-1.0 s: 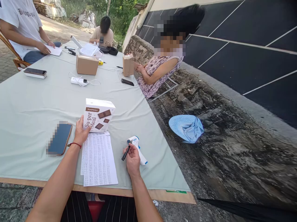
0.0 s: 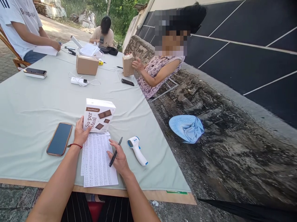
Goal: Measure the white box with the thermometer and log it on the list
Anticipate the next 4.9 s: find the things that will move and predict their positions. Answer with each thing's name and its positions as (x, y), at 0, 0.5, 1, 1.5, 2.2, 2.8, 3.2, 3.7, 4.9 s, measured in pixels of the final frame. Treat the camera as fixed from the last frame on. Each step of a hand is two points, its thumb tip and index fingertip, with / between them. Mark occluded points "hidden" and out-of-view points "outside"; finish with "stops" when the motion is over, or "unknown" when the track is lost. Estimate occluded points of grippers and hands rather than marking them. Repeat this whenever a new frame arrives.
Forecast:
black pen: (116, 152) (109, 138) (112, 138) (124, 139) (121, 148) (118, 158) (130, 156) (124, 153) hidden
white and blue infrared thermometer: (137, 150) (137, 150) (137, 150) (137, 150) (137, 150) (137, 150) (137, 150) (137, 150) (123, 142)
paper list with handwriting: (100, 160) (100, 160) (99, 162) (102, 164) (106, 163) (105, 162) (107, 166) stops
left hand: (91, 126)/(85, 115) (91, 126)/(84, 115) (91, 126)/(84, 115) (91, 126)/(84, 115) (91, 126)/(85, 115) (93, 128)/(86, 116) (95, 130)/(85, 116) (97, 129)/(89, 118) (90, 124)/(86, 119)
right hand: (109, 151)/(109, 144) (102, 140)/(104, 134) (107, 140)/(108, 135) (115, 139)/(118, 136) (114, 147)/(115, 143) (110, 157)/(114, 150) (125, 153)/(125, 145) (123, 151)/(121, 141) (121, 145)/(117, 148)

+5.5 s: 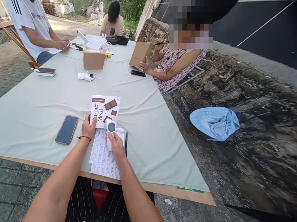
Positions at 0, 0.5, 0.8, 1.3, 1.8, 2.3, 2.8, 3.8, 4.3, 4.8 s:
white Super Meal box: (105, 111) (110, 119) stops
white and blue infrared thermometer: (110, 131) (129, 146) (152, 150) (149, 149) (148, 149) (141, 144) (141, 147) stops
smartphone in orange case: (67, 129) (67, 129) (69, 129) (69, 130) (68, 131) (69, 131) (71, 134) (79, 145) (78, 145) (67, 127)
left hand: (96, 118)/(92, 114) (98, 129)/(95, 119) (76, 127)/(74, 120) (77, 126)/(70, 117) (70, 127)/(64, 127) (73, 140)/(59, 126) (79, 144)/(56, 130) (88, 156)/(64, 146) (87, 156)/(62, 146) (74, 138)/(54, 123)
right hand: (108, 133)/(108, 138) (125, 151)/(128, 144) (146, 151)/(145, 153) (144, 150)/(143, 152) (143, 150)/(142, 152) (136, 147)/(143, 143) (83, 132)/(81, 132) (89, 142)/(87, 141) (87, 141)/(85, 141) (112, 146)/(107, 143)

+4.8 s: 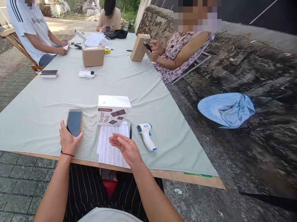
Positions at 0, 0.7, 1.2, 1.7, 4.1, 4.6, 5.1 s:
white Super Meal box: (113, 110) (113, 110) (112, 109) (111, 105) hidden (114, 104) (118, 104)
black pen: (131, 131) (131, 131) (131, 131) (131, 131) (131, 131) (131, 131) (139, 136)
white and blue infrared thermometer: (147, 136) (145, 132) (150, 131) (126, 126) (154, 132) (154, 132) (157, 136)
left hand: (81, 133)/(61, 120) (76, 131)/(65, 121) (106, 120)/(101, 108) (101, 112)/(97, 106) unknown
right hand: (117, 137)/(112, 135) (141, 138)/(148, 133) (147, 135)/(149, 133) (126, 129)/(123, 132) (149, 135)/(157, 132) (148, 134)/(152, 131) (140, 133)/(137, 127)

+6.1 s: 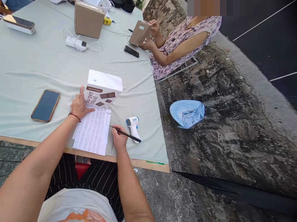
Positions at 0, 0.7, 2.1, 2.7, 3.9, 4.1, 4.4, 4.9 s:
black pen: (126, 134) (123, 132) (121, 131) (121, 131) (122, 131) (123, 134) (116, 130) (112, 129)
right hand: (113, 128)/(112, 127) (110, 127)/(110, 128) (109, 127)/(109, 128) (110, 127)/(109, 129) (110, 127)/(110, 129) (115, 126)/(113, 126) (118, 126)/(112, 120) (128, 126)/(135, 124)

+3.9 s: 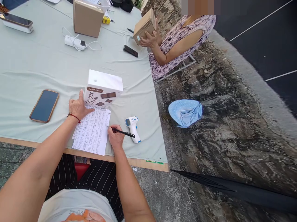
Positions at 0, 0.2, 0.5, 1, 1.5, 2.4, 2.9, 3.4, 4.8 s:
white Super Meal box: (103, 89) (103, 89) (103, 89) (101, 88) (99, 86) (98, 87) (99, 87) (95, 82) (99, 85)
black pen: (122, 131) (123, 134) (116, 130) (112, 129) stops
white and blue infrared thermometer: (133, 128) (133, 128) (133, 128) (131, 123) (111, 99) (108, 89) (109, 93) (141, 118) (131, 126)
left hand: (94, 110)/(81, 90) (94, 105)/(80, 89) (93, 105)/(81, 84) unknown
right hand: (110, 127)/(110, 129) (114, 126)/(113, 126) (117, 126)/(111, 120) (127, 126)/(134, 124) (109, 100)/(106, 105) (105, 88)/(105, 95) (107, 94)/(106, 100) (136, 123)/(130, 120) (110, 125)/(112, 120)

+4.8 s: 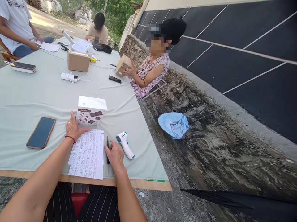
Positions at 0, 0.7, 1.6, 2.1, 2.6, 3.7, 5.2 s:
black pen: (108, 150) (122, 149) (114, 146) (114, 146) (114, 146) (115, 146) (104, 143)
white and blue infrared thermometer: (125, 145) (125, 145) (125, 145) (125, 145) (125, 145) (125, 145) (121, 136)
right hand: (106, 146)/(108, 140) (116, 143)/(115, 142) (104, 144)/(103, 144) (103, 144)/(103, 144) (104, 144)/(103, 144) (104, 144)/(104, 145) (118, 140)/(124, 135)

